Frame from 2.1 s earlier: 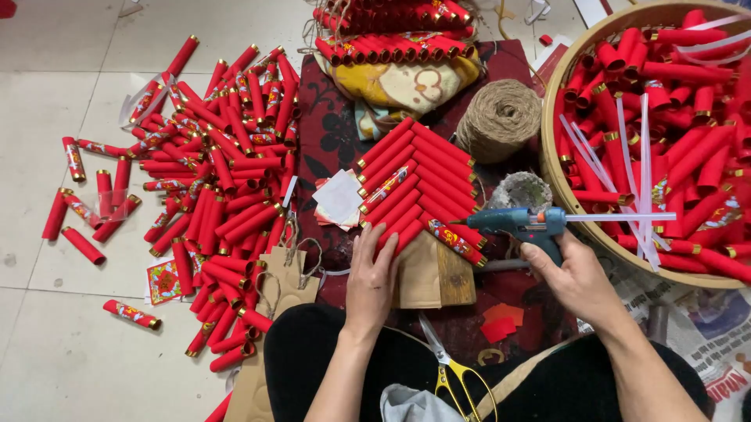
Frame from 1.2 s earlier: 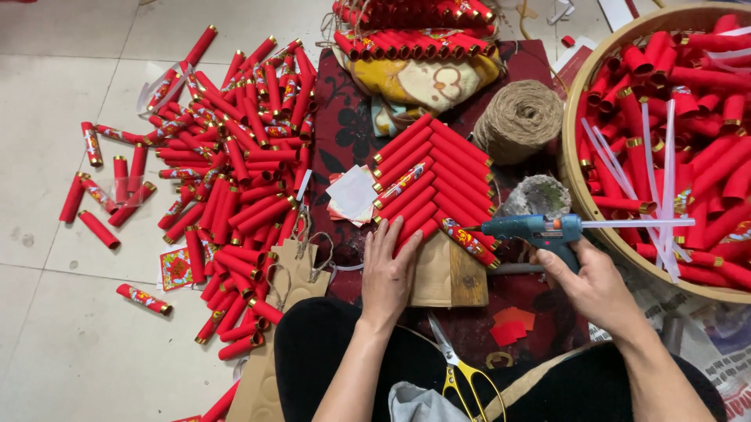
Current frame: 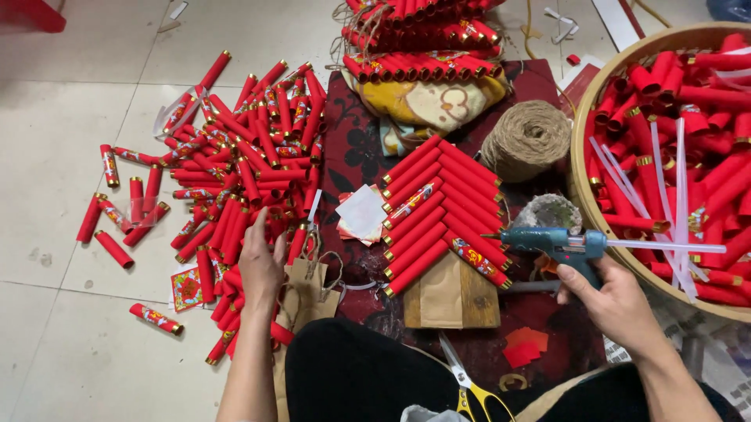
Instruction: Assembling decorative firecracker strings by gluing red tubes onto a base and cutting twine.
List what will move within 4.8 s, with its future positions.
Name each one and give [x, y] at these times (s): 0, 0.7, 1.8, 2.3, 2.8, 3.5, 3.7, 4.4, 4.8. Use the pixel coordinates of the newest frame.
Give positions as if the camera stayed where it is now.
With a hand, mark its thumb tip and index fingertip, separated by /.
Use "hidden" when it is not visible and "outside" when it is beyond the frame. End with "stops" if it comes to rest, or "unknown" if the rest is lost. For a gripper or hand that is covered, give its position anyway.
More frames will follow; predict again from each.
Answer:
blue hot glue gun: [559, 245] [556, 255] [570, 242] [577, 215] [569, 212] [569, 212] [569, 212] [569, 212] [566, 206]
plain red tube with gold tip: hidden [429, 264] [444, 270] [467, 282] [481, 281] [459, 260] [461, 261] [476, 271] [476, 271]
left hand: [280, 236]/[263, 209] [432, 295]/[417, 273] [438, 298]/[429, 279] [451, 309]/[449, 298] [466, 315]/[468, 298] [429, 261]/[433, 247] [427, 261]/[433, 247] [358, 229]/[357, 220] [276, 229]/[265, 224]
right hand: [562, 269]/[560, 275] [560, 280]/[557, 285] [572, 270]/[574, 273] [573, 234]/[610, 192] [481, 297]/[488, 274] [474, 280]/[470, 267] [470, 280]/[469, 263] [536, 239]/[545, 221] [553, 219]/[582, 216]

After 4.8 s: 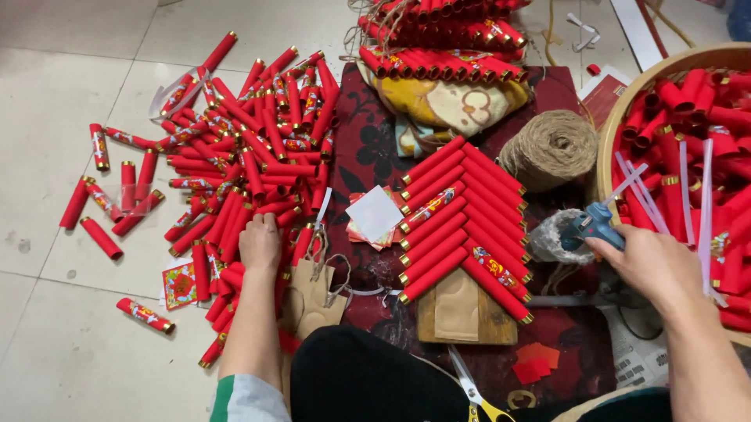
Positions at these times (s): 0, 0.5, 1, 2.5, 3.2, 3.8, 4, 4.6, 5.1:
blue hot glue gun: [597, 226] [675, 250] [573, 301] [591, 291] [564, 298] [587, 284] [670, 256] [668, 252] [662, 256]
plain red tube with gold tip: hidden [362, 296] [465, 322] [410, 304] [448, 298] [443, 299] [427, 296] [445, 287] [447, 284]
left hand: [281, 228]/[270, 223] [363, 300]/[359, 271] [472, 322]/[476, 298] [422, 309]/[394, 279] [450, 309]/[425, 302] [444, 310]/[419, 302] [423, 312]/[403, 298] [432, 319]/[437, 308] [443, 304]/[447, 294]
right hand: [585, 240]/[612, 237] [665, 280]/[655, 263] [585, 331]/[571, 309] [596, 320]/[583, 314] [574, 325]/[563, 308] [592, 314]/[585, 291] [661, 280]/[652, 282] [658, 271]/[648, 284] [654, 277]/[647, 280]

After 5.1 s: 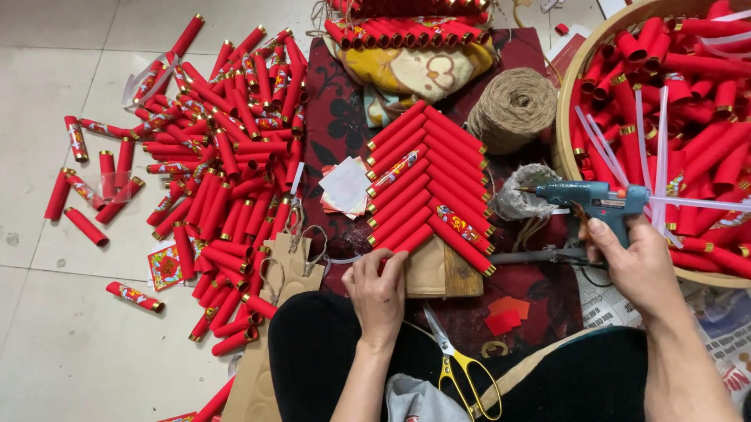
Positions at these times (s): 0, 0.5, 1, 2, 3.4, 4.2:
blue hot glue gun: [598, 200] [597, 202] [596, 199] [596, 210] [589, 192] [560, 184]
plain red tube with gold tip: hidden hidden hidden [401, 240] [450, 256] [463, 250]
left hand: [400, 262]/[403, 252] [412, 246]/[416, 232] [289, 205]/[295, 203] [389, 278]/[378, 251] [428, 282]/[443, 275] [425, 285]/[428, 269]
right hand: [592, 220]/[588, 225] [590, 223]/[586, 227] [590, 217]/[592, 219] [587, 233]/[579, 235] [586, 214]/[602, 204] [468, 277]/[475, 250]

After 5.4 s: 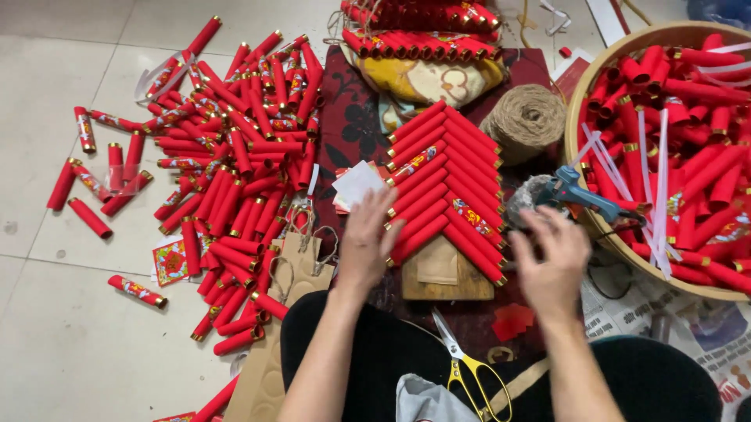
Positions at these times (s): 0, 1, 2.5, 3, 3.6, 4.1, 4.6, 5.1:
blue hot glue gun: [575, 192] [629, 184] [555, 245] [545, 249] [551, 242] [628, 187] [616, 193] [607, 197]
red tube with colorful label: hidden hidden [436, 235] [445, 251] [447, 255] [411, 249] [421, 248] [423, 244]
left hand: [406, 224]/[398, 193] [281, 198]/[279, 197] [419, 258]/[417, 243] [425, 269]/[435, 268] [426, 272]/[436, 272] [400, 267]/[395, 250] [407, 268]/[404, 254] [412, 265]/[410, 242]
right hand: [512, 234]/[520, 214] [625, 203]/[641, 191] [562, 269]/[553, 262] [554, 272]/[546, 258] [556, 265]/[554, 243] [622, 205]/[622, 211] [609, 211]/[612, 215] [603, 214]/[609, 223]

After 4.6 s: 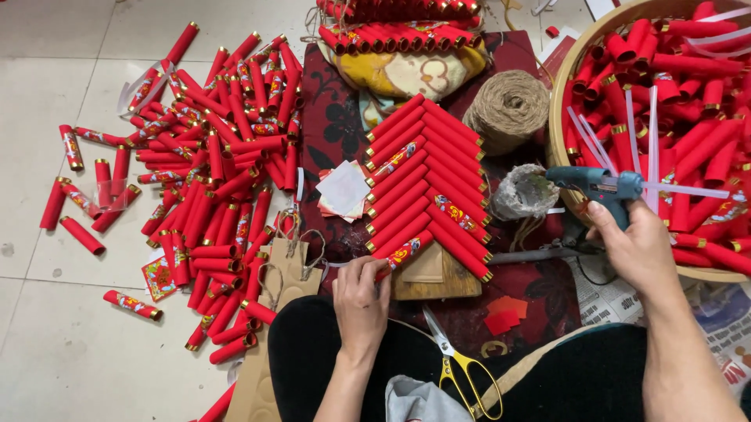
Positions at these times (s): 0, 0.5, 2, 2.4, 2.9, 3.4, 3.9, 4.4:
blue hot glue gun: [600, 186] [592, 190] [604, 187] [552, 239] [516, 255] [534, 243] [553, 178] [553, 183]
plain red tube with gold tip: hidden hidden [254, 187] [337, 211] [413, 233] [401, 234] [414, 206] [469, 261]
left hand: [386, 277]/[381, 263] [391, 272]/[386, 250] [268, 204]/[257, 189] [351, 226]/[339, 214] [410, 243]/[393, 232] [400, 243]/[390, 231] [422, 231]/[413, 190] [413, 237]/[417, 214]
right hand: [592, 206]/[596, 210] [586, 209]/[594, 218] [595, 202]/[582, 227] [538, 257]/[527, 245] [516, 278]/[520, 276] [534, 268]/[544, 266] [559, 196]/[588, 160] [497, 293]/[499, 271]

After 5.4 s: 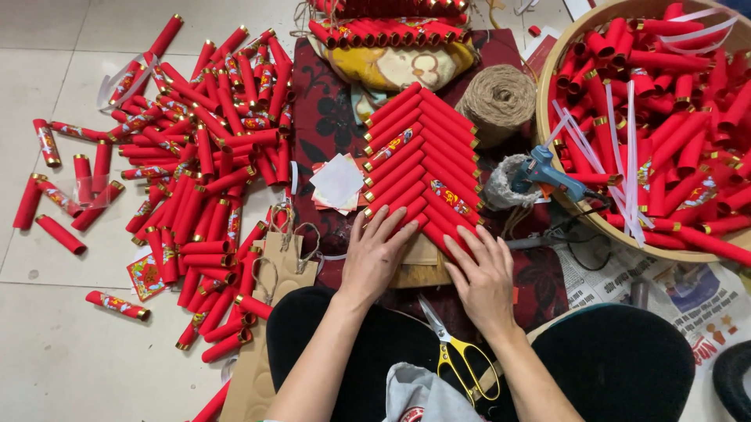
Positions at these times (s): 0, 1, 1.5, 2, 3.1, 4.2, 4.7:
blue hot glue gun: [544, 173] [544, 173] [544, 173] [544, 173] [544, 173] [528, 269] [509, 281]
plain red tube with gold tip: [439, 239] [440, 235] [469, 246] stops
plain red tube with gold tip: hidden hidden hidden hidden [579, 260] [427, 307] [427, 308]
left hand: [407, 243]/[416, 225] [410, 243]/[418, 224] [419, 251]/[425, 224] [380, 233]/[375, 211] [504, 293]/[513, 281] [432, 306]/[432, 277] [431, 308]/[434, 280]
right hand: [446, 263]/[444, 238] [442, 250]/[440, 230] [456, 253]/[460, 226] [717, 226]/[711, 225] [620, 295]/[601, 262] [544, 297]/[533, 273] [527, 305]/[540, 304]

